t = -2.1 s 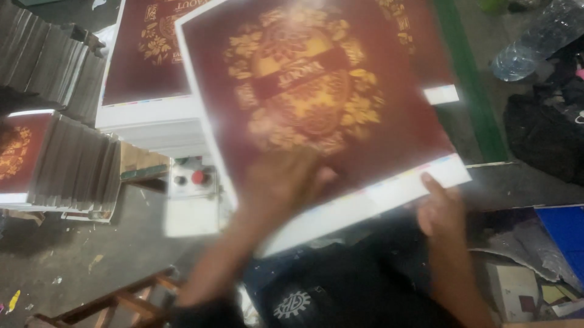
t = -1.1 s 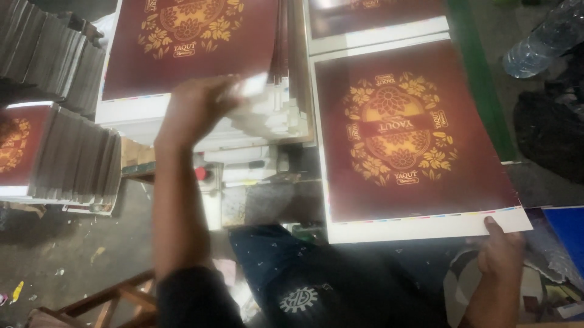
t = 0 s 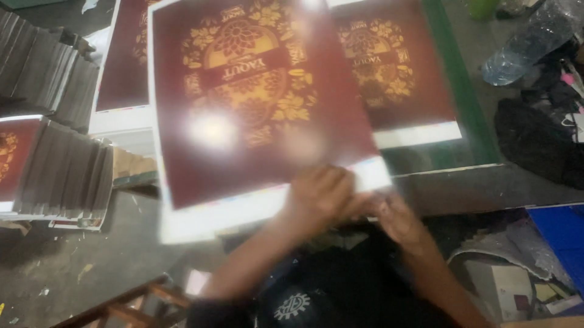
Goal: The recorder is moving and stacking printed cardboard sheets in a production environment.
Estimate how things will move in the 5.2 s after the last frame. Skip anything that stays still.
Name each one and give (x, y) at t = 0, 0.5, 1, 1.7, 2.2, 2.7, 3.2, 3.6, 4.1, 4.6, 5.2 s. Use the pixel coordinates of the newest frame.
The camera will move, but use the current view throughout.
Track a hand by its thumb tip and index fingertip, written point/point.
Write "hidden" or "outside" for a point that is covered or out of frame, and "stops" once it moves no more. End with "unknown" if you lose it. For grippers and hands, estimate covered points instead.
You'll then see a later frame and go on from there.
red and gold printed sheet: (246, 71) (304, 87) (371, 101) (378, 114) (358, 8) (358, 8) (358, 8) (358, 8) (358, 8) hidden hidden
red and gold printed sheet: (130, 46) (130, 46) (130, 46) (191, 17) (201, 32) (265, 54) (339, 89) (382, 111) (381, 119) (370, 85) (377, 25)
red and gold printed sheet: hidden hidden hidden hidden hidden (150, 15) (150, 15) (150, 15) (189, 12) (196, 23) (255, 59)
left hand: (367, 194)/(346, 186) (270, 139)/(268, 126) (258, 122)/(227, 88) (225, 94)/(225, 108) (276, 151)/(267, 149) (367, 208)/(362, 184) (243, 114)/(233, 92) (260, 125)/(234, 90) (208, 77)/(207, 84) (255, 128)/(254, 126) (370, 198)/(364, 185)
right hand: (377, 203)/(360, 187) (433, 192)/(433, 176) (479, 209)/(487, 189) (467, 202)/(471, 193) (450, 184)/(465, 177) (378, 180)/(361, 172) (458, 191)/(460, 183) (484, 213)/(484, 204) (475, 210)/(476, 203) (457, 164)/(458, 157) (376, 188)/(359, 176)

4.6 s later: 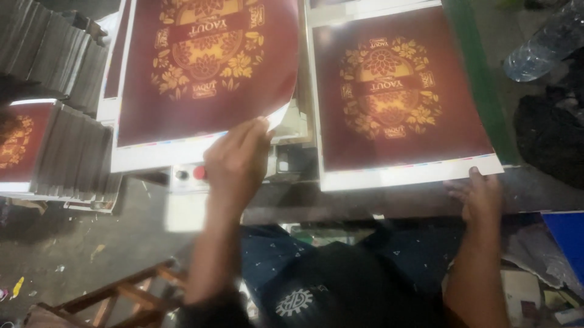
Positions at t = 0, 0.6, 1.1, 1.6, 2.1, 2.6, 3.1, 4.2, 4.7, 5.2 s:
red and gold printed sheet: (388, 86) (409, 31) (409, 31) (409, 31) (409, 31) hidden hidden hidden hidden hidden
red and gold printed sheet: (210, 29) (270, 58) (339, 86) (404, 107) (399, 122) (388, 87) (403, 57) (403, 57) (403, 57) hidden
red and gold printed sheet: hidden (158, 23) (158, 23) (158, 23) (206, 6) (195, 10) (270, 48) (408, 101) (392, 114) (383, 74)
red and gold printed sheet: hidden hidden hidden hidden hidden hidden (143, 28) (143, 28) (199, 14) (194, 16)
left hand: (266, 128)/(265, 126) (382, 205)/(377, 191) (281, 135)/(274, 123) (275, 123)/(245, 88) (253, 104)/(251, 106) (229, 84)/(232, 87) (360, 175)/(363, 165) (265, 113)/(245, 84) (244, 85)/(248, 78) (230, 74)/(223, 85)
right hand: (474, 170)/(475, 162) (388, 193)/(370, 179) (463, 189)/(462, 179) (499, 218)/(502, 207) (490, 216)/(492, 209) (469, 174)/(469, 169) (389, 183)/(377, 163) (510, 225)/(514, 215) (496, 216)/(498, 207) (478, 185)/(485, 173)

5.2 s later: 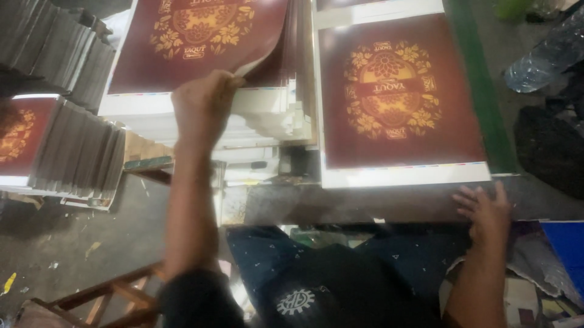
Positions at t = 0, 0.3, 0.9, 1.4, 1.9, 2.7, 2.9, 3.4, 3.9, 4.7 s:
red and gold printed sheet: (201, 14) (184, 15) (304, 37) (384, 80) (417, 105) (393, 88) (402, 57) stops
red and gold printed sheet: hidden (243, 31) (243, 31) (243, 31) (212, 13) (198, 18) (184, 15) (260, 51) (352, 76) (400, 122)
red and gold printed sheet: hidden hidden hidden hidden hidden hidden (247, 45) (247, 45) (247, 45) (210, 25)
left hand: (235, 73)/(227, 84) (174, 35)/(179, 49) (389, 204)/(389, 183) (277, 123)/(258, 94) (263, 123)/(259, 107) (230, 111)/(232, 112) (195, 92)/(199, 93) (383, 186)/(379, 172) (288, 152)/(282, 133) (246, 122)/(248, 125)
right hand: (479, 190)/(486, 178) (471, 196)/(482, 184) (397, 170)/(380, 169) (488, 202)/(491, 190) (509, 225)/(516, 211) (475, 164)/(475, 159) (462, 178)/(473, 173) (391, 166)/(367, 166) (476, 195)/(476, 187) (497, 220)/(501, 211)

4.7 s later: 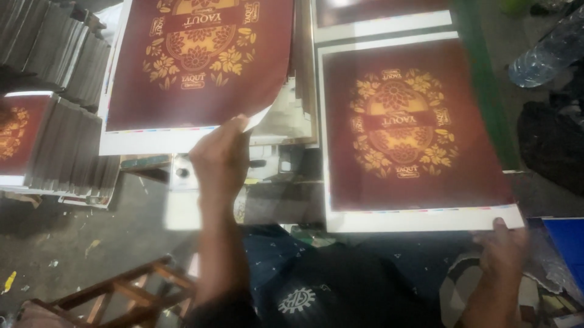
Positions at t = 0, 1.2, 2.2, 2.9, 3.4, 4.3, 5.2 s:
red and gold printed sheet: (400, 120) (414, 34) (414, 34) hidden hidden hidden hidden
red and gold printed sheet: (205, 23) (281, 40) (409, 117) (392, 90) (399, 60) stops
red and gold printed sheet: hidden (151, 23) (151, 23) (199, 6) (252, 32) (397, 100) (396, 111)
red and gold printed sheet: hidden hidden hidden hidden (132, 30) (132, 30) (203, 16)
left hand: (244, 123)/(246, 126) (366, 178)/(362, 158) (262, 117)/(244, 91) (220, 75)/(223, 87) (338, 147)/(332, 148) (255, 108)/(246, 73) (253, 88)/(248, 100)
right hand: (497, 218)/(501, 208) (390, 183)/(364, 175) (497, 218)/(493, 213) (471, 170)/(470, 166) (403, 175)/(393, 159) (499, 213)/(506, 199) (473, 204)/(479, 195)

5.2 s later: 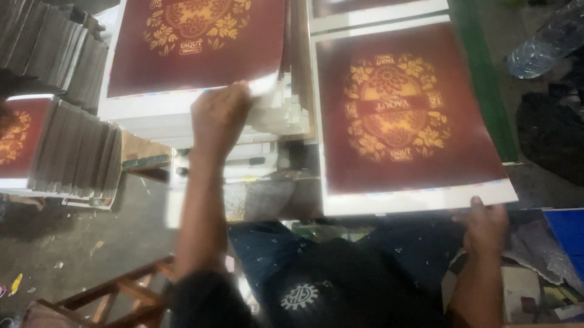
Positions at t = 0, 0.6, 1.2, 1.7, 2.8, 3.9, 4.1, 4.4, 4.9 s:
red and gold printed sheet: (392, 105) (414, 7) (414, 7) (414, 7) hidden hidden hidden hidden hidden
red and gold printed sheet: (196, 14) (184, 7) (262, 48) (361, 87) (394, 90) (425, 17) hidden hidden hidden
red and gold printed sheet: hidden hidden (136, 26) (136, 26) (205, 13) (295, 60) (349, 73) (409, 93) (402, 120)
red and gold printed sheet: hidden hidden hidden hidden hidden (154, 49) (154, 49) (154, 49) (211, 28)
left hand: (250, 86)/(245, 98) (220, 65)/(221, 69) (371, 201)/(377, 175) (247, 107)/(234, 76) (251, 114)/(249, 111) (347, 199)/(337, 166) (288, 153)/(278, 134) (267, 150)/(248, 114) (235, 121)/(237, 125)
right hand: (475, 199)/(481, 190) (454, 176)/(460, 165) (398, 165)/(384, 162) (474, 194)/(479, 178) (479, 176)/(485, 168) (425, 175)/(422, 169) (467, 192)/(469, 178) (504, 222)/(510, 202) (495, 222)/(495, 215)

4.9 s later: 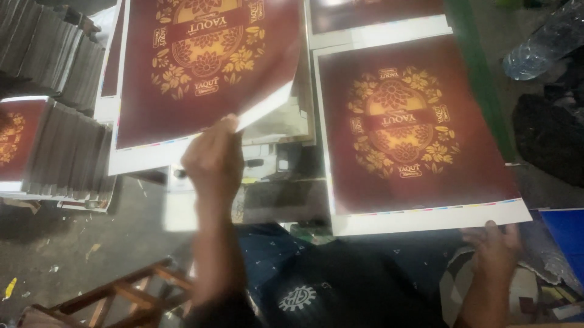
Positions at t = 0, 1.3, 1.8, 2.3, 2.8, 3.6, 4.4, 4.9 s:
red and gold printed sheet: (399, 119) (416, 30) (416, 30) (416, 30) hidden hidden hidden hidden
red and gold printed sheet: (208, 27) (286, 40) (380, 84) (409, 118) (386, 104) (380, 51) (380, 51) hidden
red and gold printed sheet: hidden (155, 18) (155, 18) (173, 21) (186, 18) (155, 16) (290, 59) (406, 98)
left hand: (233, 121)/(235, 125) (379, 196)/(370, 177) (257, 106)/(240, 74) (243, 88)/(236, 90) (260, 110)/(253, 119) (173, 68)/(186, 80) (377, 205)/(378, 177) (278, 137)/(258, 95)
right hand: (492, 220)/(491, 213) (397, 174)/(390, 174) (476, 200)/(481, 187) (489, 215)/(497, 206) (460, 196)/(463, 190) (433, 176)/(435, 164) (404, 183)/(403, 168) (480, 212)/(486, 197)

